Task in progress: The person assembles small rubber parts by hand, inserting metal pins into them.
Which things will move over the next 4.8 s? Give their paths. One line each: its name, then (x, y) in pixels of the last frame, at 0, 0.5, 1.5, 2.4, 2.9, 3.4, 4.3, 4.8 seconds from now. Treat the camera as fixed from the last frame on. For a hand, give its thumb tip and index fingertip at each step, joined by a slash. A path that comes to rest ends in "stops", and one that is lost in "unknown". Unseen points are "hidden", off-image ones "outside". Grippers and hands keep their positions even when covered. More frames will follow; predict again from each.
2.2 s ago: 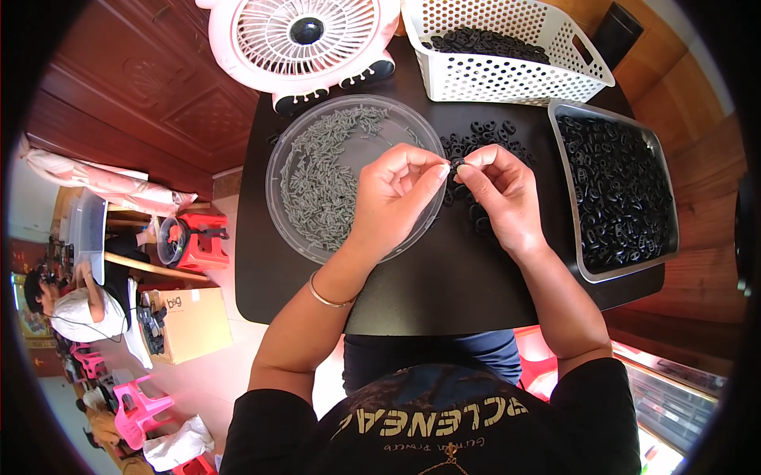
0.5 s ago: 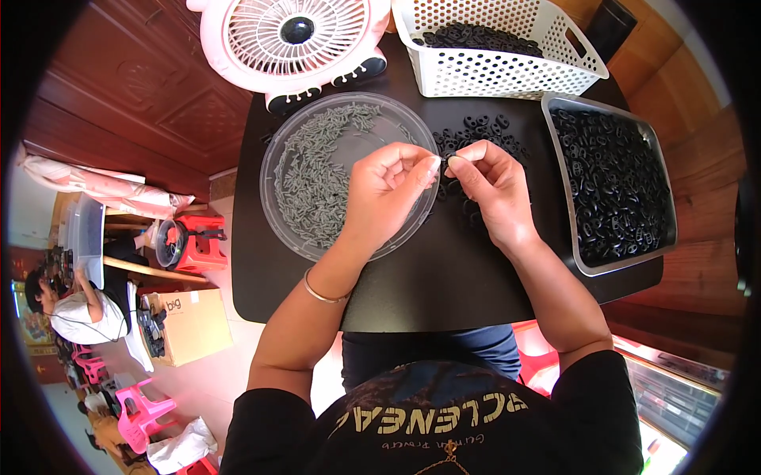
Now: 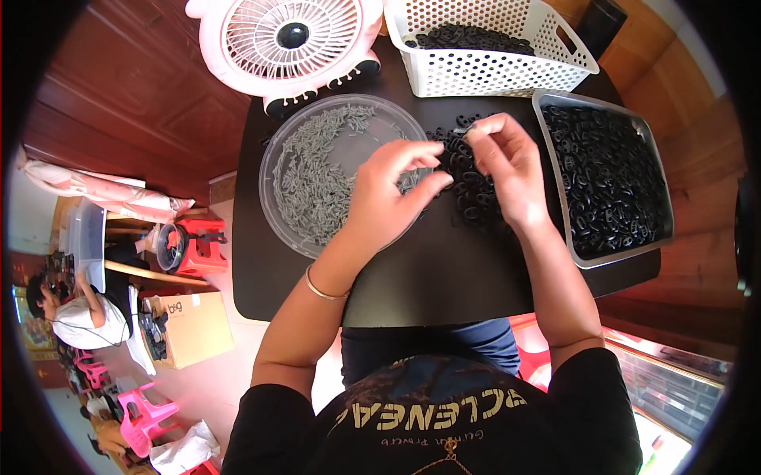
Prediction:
black rubber ring: (468, 131) (474, 121) (450, 153) (445, 155) (451, 159) (446, 158) (446, 168) (443, 144)
black rubber ring: hidden (464, 207) (431, 160) (436, 155) (442, 154) (440, 155) (440, 168) (437, 144)
small gray metal pin: (461, 132) (468, 124) (443, 155) (443, 158) (446, 160) hidden hidden hidden
left hand: (447, 174)/(441, 157) (465, 213)/(473, 199) (435, 162)/(434, 146) (433, 160)/(433, 144) (436, 161)/(433, 151) (433, 160)/(433, 151) (432, 163)/(432, 158) (412, 152)/(412, 146)
right hand: (475, 130)/(478, 135) (484, 121)/(480, 110) (458, 155)/(453, 144) (455, 158)/(456, 150) (455, 157)/(465, 156) (453, 159)/(459, 151) (442, 181)/(443, 148) (438, 151)/(444, 124)

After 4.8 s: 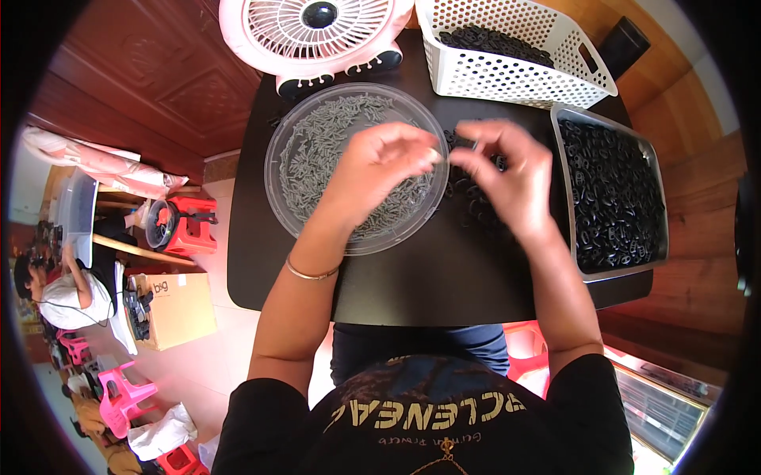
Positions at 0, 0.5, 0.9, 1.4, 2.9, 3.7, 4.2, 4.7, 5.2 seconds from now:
small gray metal pin: hidden hidden (401, 166) (477, 134) (467, 163) stops
left hand: (432, 150)/(432, 143) (375, 141)/(380, 132) (389, 139)/(389, 130) (454, 223)/(464, 209) (454, 161)/(462, 156) (454, 166)/(460, 156) (454, 170)/(463, 160) (454, 163)/(458, 153) (456, 167)/(459, 154)
right hand: (460, 151)/(470, 126) (429, 132)/(427, 124) (416, 161)/(411, 157) (490, 132)/(482, 117) (480, 165)/(480, 153) (477, 166)/(480, 155) (478, 166)/(483, 158) (482, 165)/(482, 152) (476, 163)/(478, 152)

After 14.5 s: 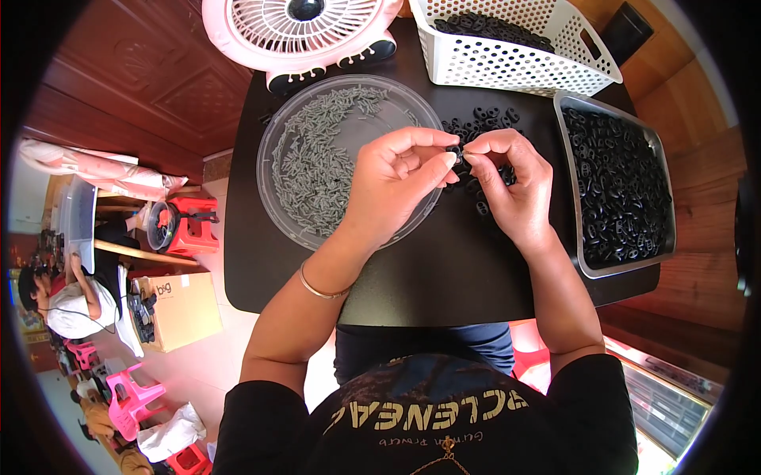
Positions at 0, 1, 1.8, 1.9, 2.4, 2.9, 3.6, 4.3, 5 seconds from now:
small gray metal pin: (463, 152) (460, 154) (448, 144) (450, 144) (457, 153) (458, 152) (456, 151) hidden hidden
black rubber ring: (455, 153) (454, 158) (437, 144) (439, 145) (450, 153) stops
left hand: (453, 155)/(456, 141) (450, 154)/(452, 146) (437, 143)/(441, 133) (438, 143)/(441, 135) (447, 150)/(450, 140) (447, 150)/(449, 142) (448, 151)/(449, 141) (451, 154)/(450, 144) (447, 150)/(448, 140)
right hand: (474, 152)/(477, 143) (472, 152)/(470, 149) (496, 163)/(494, 149) (494, 172)/(495, 157) (479, 159)/(471, 145) (482, 149)/(471, 127) (478, 152)/(473, 133) stops

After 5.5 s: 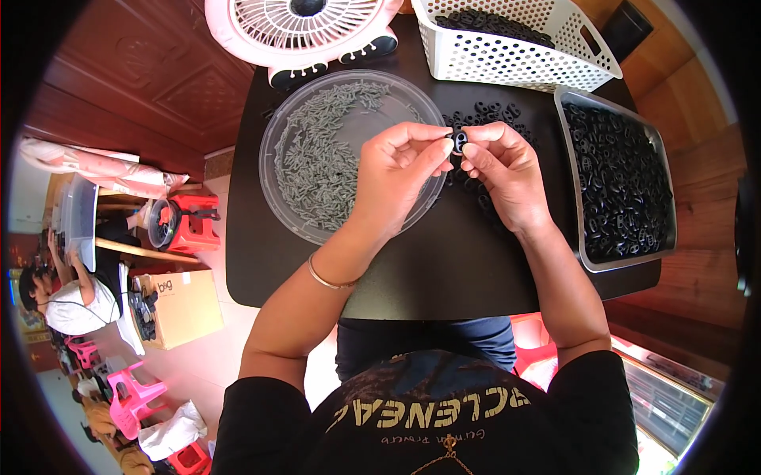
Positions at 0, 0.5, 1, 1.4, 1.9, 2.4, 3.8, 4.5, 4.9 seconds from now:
black rubber ring: (453, 141) (452, 161) (451, 165) (451, 157) (451, 153) (452, 148) outside hidden hidden
black rubber ring: (459, 141) (457, 161) (456, 164) (456, 157) (456, 154) (457, 148) outside hidden hidden
left hand: (449, 141)/(451, 131) (456, 163)/(476, 149) (456, 171)/(471, 162) (455, 164)/(472, 150) (448, 148)/(462, 138) (448, 144)/(451, 140) (383, 99)/(390, 96) (390, 104)/(389, 103) (447, 201)/(442, 188)
right hand: (472, 145)/(470, 132) (474, 160)/(471, 131) (471, 168)/(471, 137) (471, 162)/(471, 134) (470, 157)/(475, 136) (471, 154)/(469, 143) outside (410, 140)/(406, 136) (492, 117)/(490, 111)

